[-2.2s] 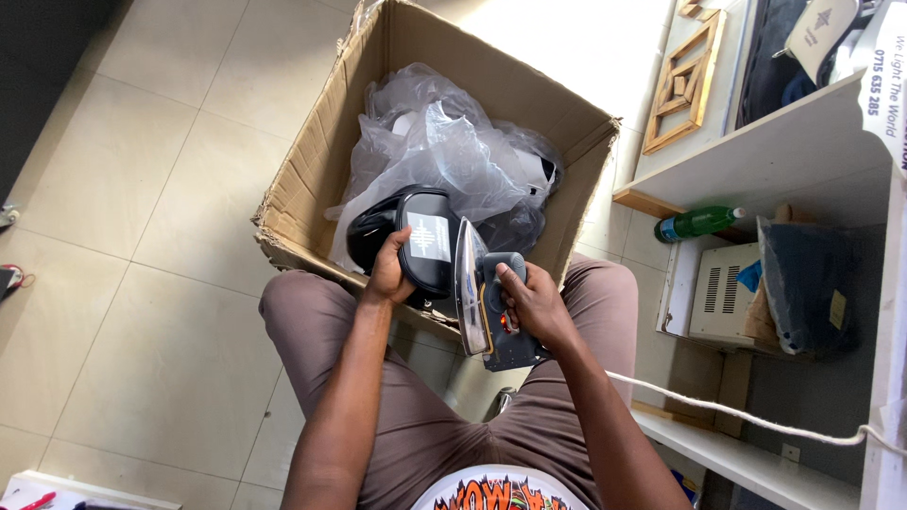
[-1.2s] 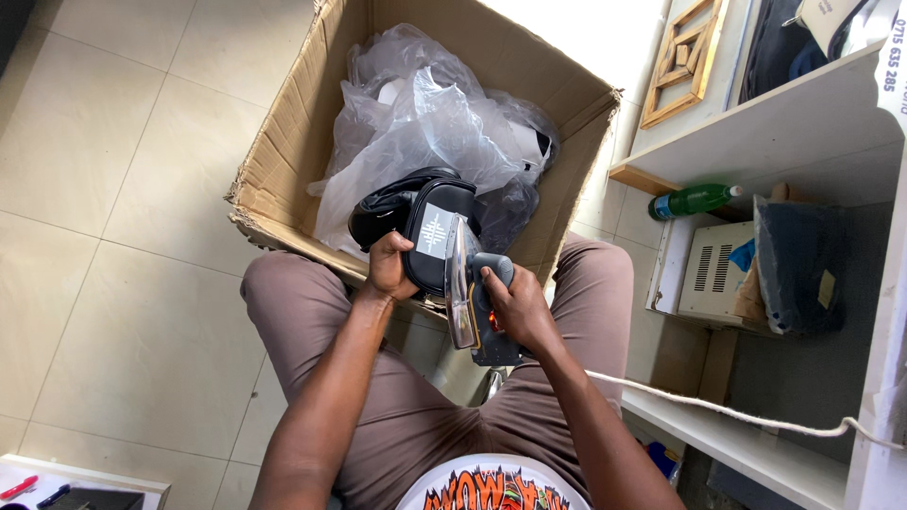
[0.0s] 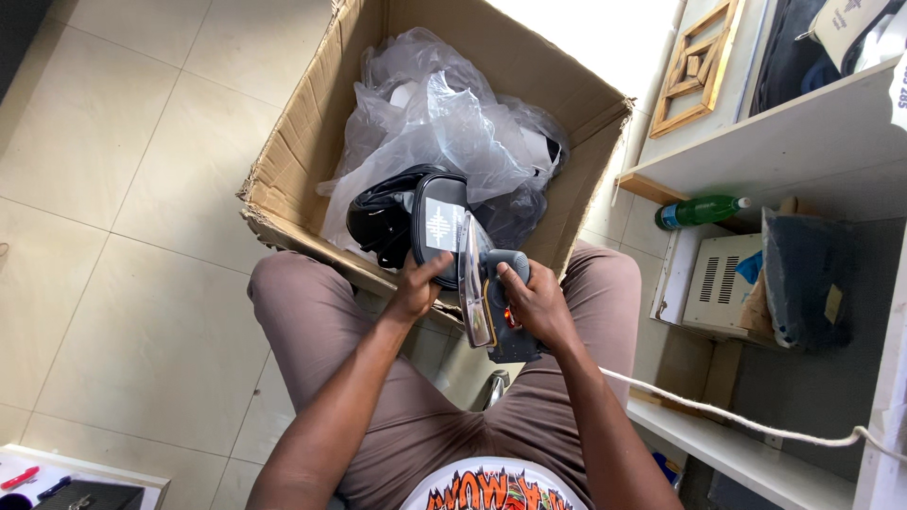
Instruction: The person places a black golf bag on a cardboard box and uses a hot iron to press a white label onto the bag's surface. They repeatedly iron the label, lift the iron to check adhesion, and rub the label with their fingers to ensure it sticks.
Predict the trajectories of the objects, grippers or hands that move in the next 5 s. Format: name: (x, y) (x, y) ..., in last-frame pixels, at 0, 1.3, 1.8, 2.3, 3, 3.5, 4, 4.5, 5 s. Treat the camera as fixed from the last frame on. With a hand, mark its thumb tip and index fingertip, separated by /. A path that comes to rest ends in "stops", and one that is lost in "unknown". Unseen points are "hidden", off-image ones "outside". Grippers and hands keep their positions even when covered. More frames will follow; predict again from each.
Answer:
grey electric iron: (493, 295) (492, 291) (482, 292) (489, 283) (490, 287) (507, 283) (492, 290) stops
left hand: (441, 251)/(440, 230) (414, 230)/(425, 213) (425, 238)/(434, 225) (428, 243)/(440, 228) (433, 243)/(444, 235) (425, 238)/(437, 222) (423, 241)/(439, 219) (429, 242)/(446, 220) (432, 239)/(448, 220)
right hand: (501, 264)/(508, 290) (491, 262)/(497, 283) (490, 252)/(494, 276) (501, 250)/(503, 273) (503, 256)/(502, 278) (517, 250)/(515, 274) (503, 260)/(506, 285) stops

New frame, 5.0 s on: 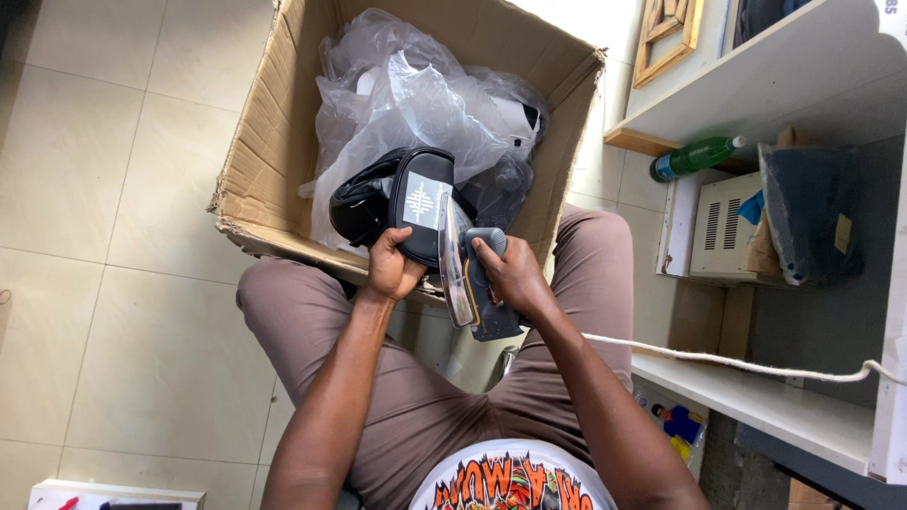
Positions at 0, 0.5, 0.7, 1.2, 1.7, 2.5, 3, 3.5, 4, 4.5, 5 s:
grey electric iron: (472, 273) (474, 273) (476, 266) (474, 264) (478, 262) (460, 254) (457, 254) (452, 257) (451, 257) (453, 262) (467, 250)
left hand: (408, 229)/(423, 206) (408, 226)/(423, 206) (409, 227)/(423, 205) (409, 228)/(423, 208) (410, 230)/(422, 207) (406, 225)/(418, 209) (404, 215)/(433, 205) (397, 209)/(439, 206) (399, 208)/(443, 209) (402, 206)/(444, 209) (394, 205)/(430, 197)
right hand: (481, 241)/(486, 264) (481, 238)/(486, 260) (484, 231)/(489, 255) (482, 231)/(486, 253) (486, 235)/(490, 254) (453, 240)/(473, 252) (450, 250)/(471, 258) (448, 261)/(467, 268) (446, 263)/(467, 268) (451, 267)/(472, 271) (464, 244)/(486, 255)

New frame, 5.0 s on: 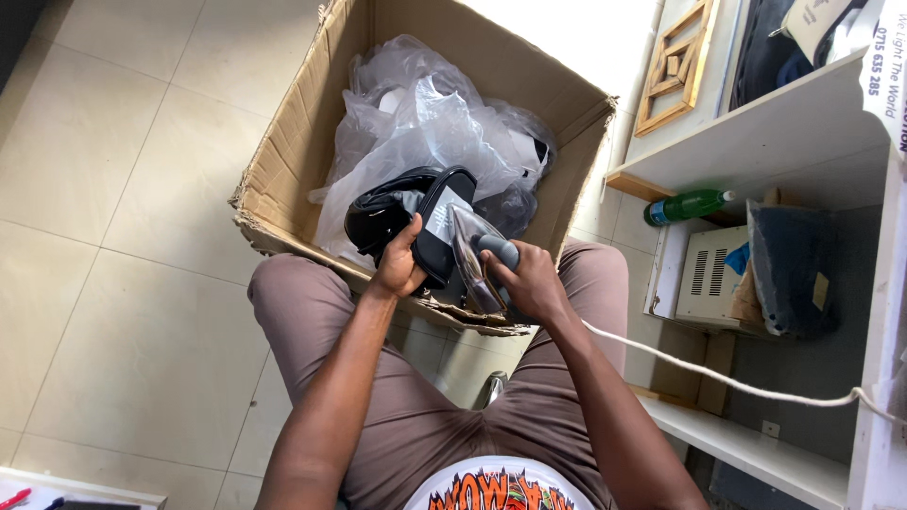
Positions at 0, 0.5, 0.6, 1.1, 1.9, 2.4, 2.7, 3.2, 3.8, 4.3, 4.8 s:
grey electric iron: (485, 262) (482, 260) (481, 261) (481, 259) (482, 259) (473, 266) (482, 264) (477, 262) (487, 256) (498, 255) (523, 263)
black golf bag pouch with white label: (419, 221) (416, 220) (416, 220) (417, 220) (418, 220) (417, 219) (415, 218) (402, 217) (410, 216) (416, 211) (403, 209)
left hand: (417, 213)/(451, 210) (417, 215)/(447, 211) (418, 216)/(449, 211) (420, 216)/(449, 211) (417, 215)/(448, 211) (416, 209)/(448, 209) (412, 207)/(442, 204) (426, 222)/(431, 233) (424, 221)/(447, 225) (407, 212)/(432, 206) (417, 235)/(399, 213)
right hand: (483, 256)/(502, 269) (478, 245)/(495, 264) (475, 246)/(491, 264) (475, 249)/(490, 266) (477, 250)/(492, 268) (467, 271)/(486, 282) (477, 269)/(497, 281) (472, 270)/(495, 276) (481, 270)/(499, 269) (493, 265)/(513, 273) (529, 258)/(537, 277)

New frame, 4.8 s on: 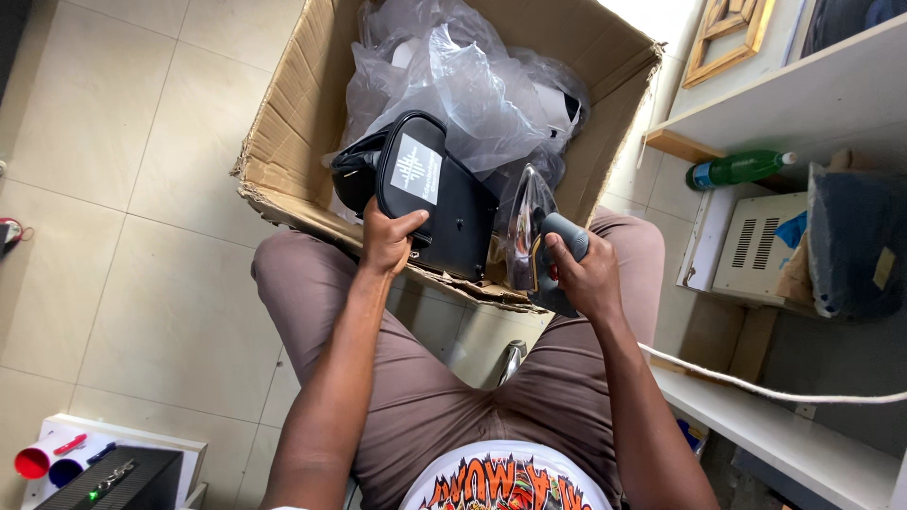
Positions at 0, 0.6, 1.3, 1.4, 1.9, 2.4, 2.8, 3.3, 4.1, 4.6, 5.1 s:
grey electric iron: (540, 244) (540, 245) (523, 245) (517, 245) (500, 245) (502, 243) (506, 256) (550, 274) (708, 336) (624, 346) (547, 307)
black golf bag pouch with white label: (411, 181) (406, 186) (411, 180) (412, 183) (409, 174) (429, 190) (427, 188) (410, 178) (505, 155) (450, 234) (457, 225)
left hand: (426, 210)/(407, 186) (409, 214)/(389, 190) (411, 198)/(400, 178) (411, 201)/(399, 183) (390, 182)/(398, 162) (417, 194)/(434, 182) (416, 199)/(430, 180) (395, 181)/(402, 158) (515, 191)/(503, 143) (457, 274)/(445, 246) (410, 175)/(451, 170)
right hand: (546, 238)/(555, 259) (549, 239)/(556, 262) (528, 240)/(536, 258) (524, 243)/(533, 259) (508, 257)/(522, 257) (508, 248)/(528, 250) (515, 236)/(526, 250) (566, 252)/(567, 277) (756, 325)/(727, 353) (643, 333)/(639, 357) (554, 277)/(558, 301)

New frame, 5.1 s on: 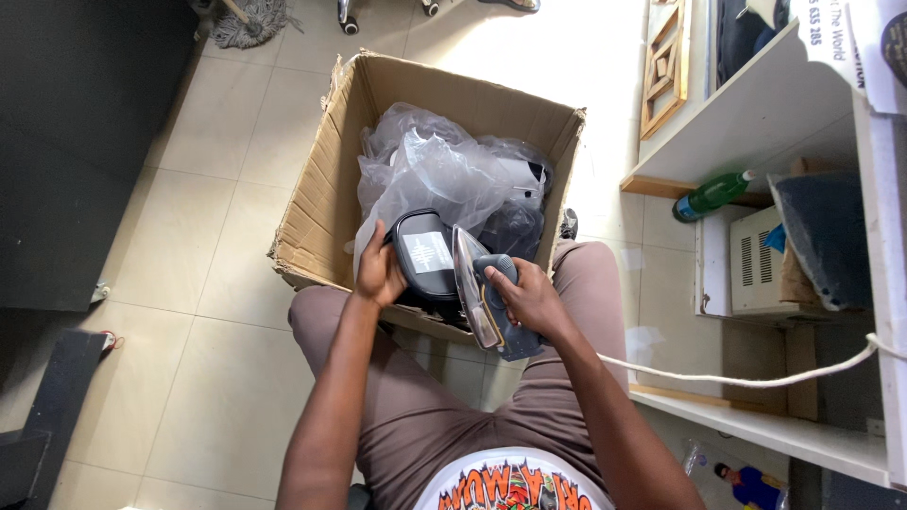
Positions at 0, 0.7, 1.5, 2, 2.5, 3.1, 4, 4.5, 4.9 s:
grey electric iron: (489, 295) (480, 306) (459, 295) (458, 297) (465, 297) (465, 301) (458, 298) stops
left hand: (384, 222)/(417, 216) (409, 263)/(422, 254) (401, 263)/(418, 247) (416, 283)/(425, 255) (417, 282)/(423, 251) (409, 272)/(419, 257) stops
right hand: (488, 268)/(499, 290) (474, 273)/(486, 292) (447, 276)/(466, 284) (448, 278)/(466, 287) (455, 271)/(473, 283) (457, 271)/(475, 290) (451, 272)/(471, 293) stops

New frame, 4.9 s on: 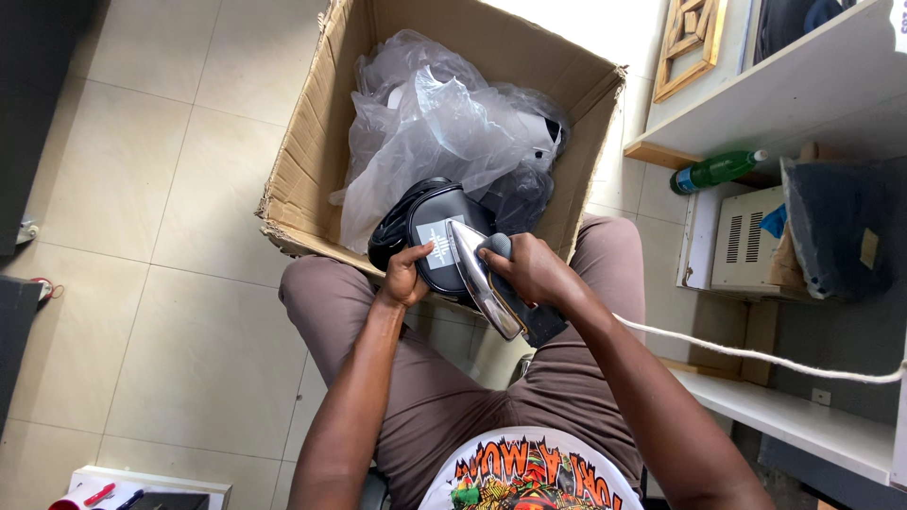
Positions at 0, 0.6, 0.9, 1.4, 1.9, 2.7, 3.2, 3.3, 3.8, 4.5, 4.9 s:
grey electric iron: (495, 282) (509, 298) (518, 288) (505, 299) (503, 299) (514, 295) (512, 292) (511, 289) (503, 284) (480, 257) (471, 245)
black golf bag pouch with white label: (434, 238) (434, 238) (433, 240) (431, 238) (433, 236) (429, 238) (431, 237) (431, 235) (432, 237) (400, 228) (411, 228)
left hand: (433, 244)/(440, 228) (440, 259)/(443, 225) (443, 268)/(443, 228) (443, 270)/(448, 236) (444, 270)/(450, 235) (442, 270)/(445, 234) (443, 267)/(443, 234) (444, 267)/(443, 230) (445, 272)/(444, 230) (382, 223)/(400, 212) (402, 221)/(419, 211)
right hand: (487, 256)/(506, 272) (499, 271)/(519, 291) (505, 268)/(524, 281) (491, 284)/(512, 293) (485, 286)/(506, 294) (499, 275)/(520, 291) (498, 277)/(518, 288) (500, 275)/(518, 286) (492, 284)/(513, 286) (468, 252)/(497, 253) (463, 249)/(489, 243)

